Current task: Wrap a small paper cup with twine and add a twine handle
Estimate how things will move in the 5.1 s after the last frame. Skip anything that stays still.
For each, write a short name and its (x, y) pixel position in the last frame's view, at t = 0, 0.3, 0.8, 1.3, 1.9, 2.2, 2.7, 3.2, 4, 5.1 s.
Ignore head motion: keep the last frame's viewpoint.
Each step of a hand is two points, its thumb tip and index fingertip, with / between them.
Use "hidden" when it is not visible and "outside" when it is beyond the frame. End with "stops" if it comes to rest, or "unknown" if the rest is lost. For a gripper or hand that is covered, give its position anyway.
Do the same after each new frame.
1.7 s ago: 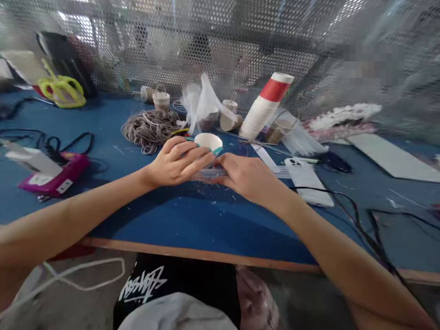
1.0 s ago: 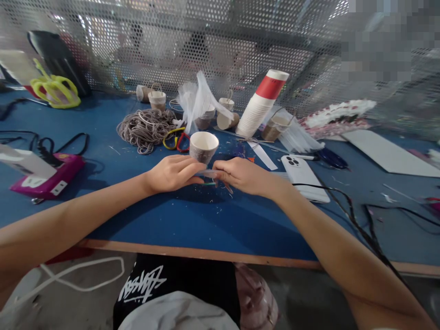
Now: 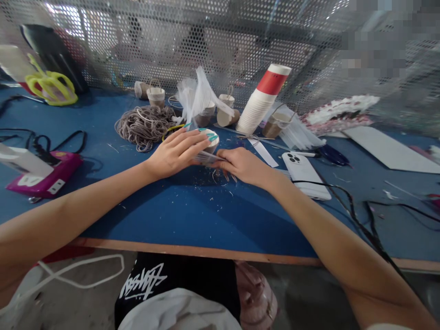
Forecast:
twine-wrapped paper cup: (208, 145) (208, 145) (208, 145) (208, 145) (208, 145) (208, 145) (208, 145) (208, 145) (206, 146) (202, 158)
left hand: (200, 163)/(211, 144) (199, 165)/(207, 154) (201, 177)/(207, 152) (197, 154)/(194, 158) (193, 154)/(203, 133) (196, 152)/(205, 143) (205, 153)/(202, 148) (205, 154)/(201, 149) (204, 157)/(200, 146) (203, 164)/(201, 146)
right hand: (211, 162)/(215, 166) (209, 169)/(212, 169) (211, 176)/(217, 178) (217, 159)/(219, 168) (214, 156)/(219, 164) (215, 154)/(219, 162) (215, 152)/(217, 159) (215, 151)/(217, 159) (214, 166)/(216, 153) (216, 162)/(229, 160)

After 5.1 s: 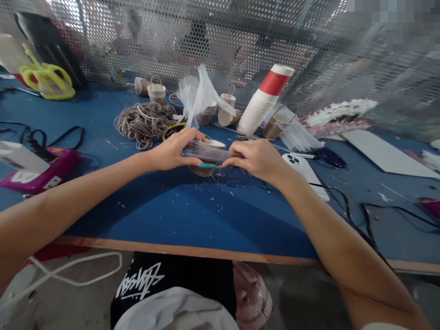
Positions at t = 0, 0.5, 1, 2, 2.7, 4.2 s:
left hand: (204, 163)/(203, 145) (205, 158)/(207, 142) (208, 154)/(213, 139) (207, 147)/(220, 144) (202, 135)/(214, 127) (206, 161)/(206, 134)
right hand: (218, 161)/(230, 160) (218, 162)/(227, 158) (223, 161)/(226, 157) (218, 160)/(227, 151) (218, 160)/(224, 148) (215, 155)/(220, 164)

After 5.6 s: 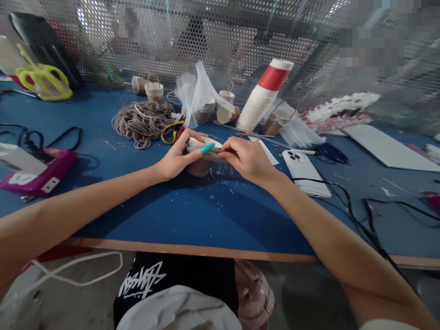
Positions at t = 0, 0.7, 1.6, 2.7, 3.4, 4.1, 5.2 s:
twine-wrapped paper cup: (201, 157) (201, 158) (202, 158) (202, 147) (198, 138) (204, 146) (201, 140)
sheer white ribbon strip: (208, 153) (208, 156) (208, 158) (219, 152) (233, 157) (239, 160) (222, 146)
blue hot glue gun: hidden hidden (260, 165) (260, 165) (243, 155) (280, 123) (244, 154)
left hand: (205, 151)/(202, 143) (201, 156)/(199, 144) (206, 151)/(200, 145) (212, 160)/(197, 128) (202, 148)/(199, 116) (204, 156)/(206, 124) (194, 148)/(204, 127)
right hand: (216, 153)/(223, 155) (216, 156)/(223, 156) (215, 157)/(224, 150) (220, 151)/(232, 146) (249, 166)/(254, 156) (277, 124)/(264, 137) (236, 167)/(241, 167)

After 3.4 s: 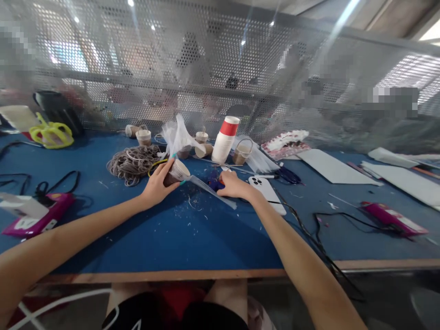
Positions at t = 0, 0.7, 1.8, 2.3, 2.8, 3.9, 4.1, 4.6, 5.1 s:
sheer white ribbon strip: (205, 187) (208, 190) (195, 179) (195, 178) (193, 177) (197, 178) (199, 179) (197, 177) (195, 178)
blue hot glue gun: (217, 183) (232, 162) (213, 184) (212, 184) (215, 183) (214, 184) (210, 186) (214, 183) (216, 182)
left hand: (180, 181)/(176, 157) (182, 187)/(180, 165) (175, 182)/(180, 166) (175, 181)/(180, 166) (175, 180)/(178, 164) (173, 179)/(180, 166) (174, 180)/(183, 169) (176, 181)/(182, 167) (177, 182)/(181, 166)
right hand: (221, 192)/(223, 184) (224, 166)/(221, 173) (206, 196)/(210, 195) (207, 196)/(210, 196) (210, 193)/(216, 195) (210, 194)/(214, 195) (205, 197)/(207, 196) (208, 193)/(213, 195) (210, 191)/(215, 195)

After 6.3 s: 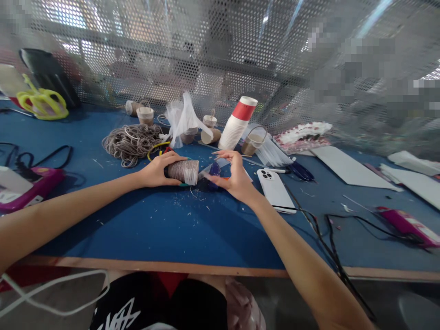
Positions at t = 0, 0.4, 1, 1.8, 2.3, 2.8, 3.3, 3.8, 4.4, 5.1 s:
sheer white ribbon strip: (205, 171) (193, 173) (193, 174) stops
right hand: (207, 175)/(218, 156) (194, 187)/(196, 164) (197, 181)/(200, 165) (192, 191)/(200, 165) (195, 178)/(201, 170) (198, 185)/(200, 169) (192, 193)/(198, 169) (194, 186)/(199, 168) (199, 190)/(201, 169) (195, 188)/(199, 171)

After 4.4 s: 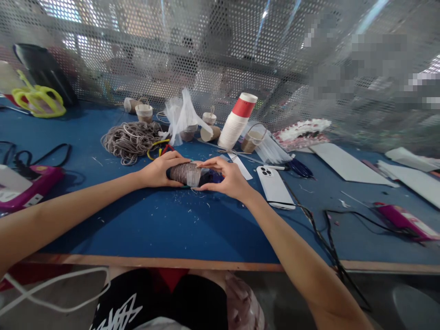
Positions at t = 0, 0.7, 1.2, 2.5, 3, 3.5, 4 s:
twine-wrapped paper cup: (185, 173) (185, 174) (185, 175) (175, 151) (181, 157) stops
sheer white ribbon strip: (194, 174) (194, 175) (194, 176) (199, 152) (202, 150) stops
blue hot glue gun: (213, 176) (213, 176) (213, 176) hidden (224, 163) (221, 169) (220, 170)
left hand: (184, 185)/(192, 162) (183, 185)/(193, 161) (183, 185)/(193, 162) (176, 161)/(171, 137) (178, 162)/(180, 148) stops

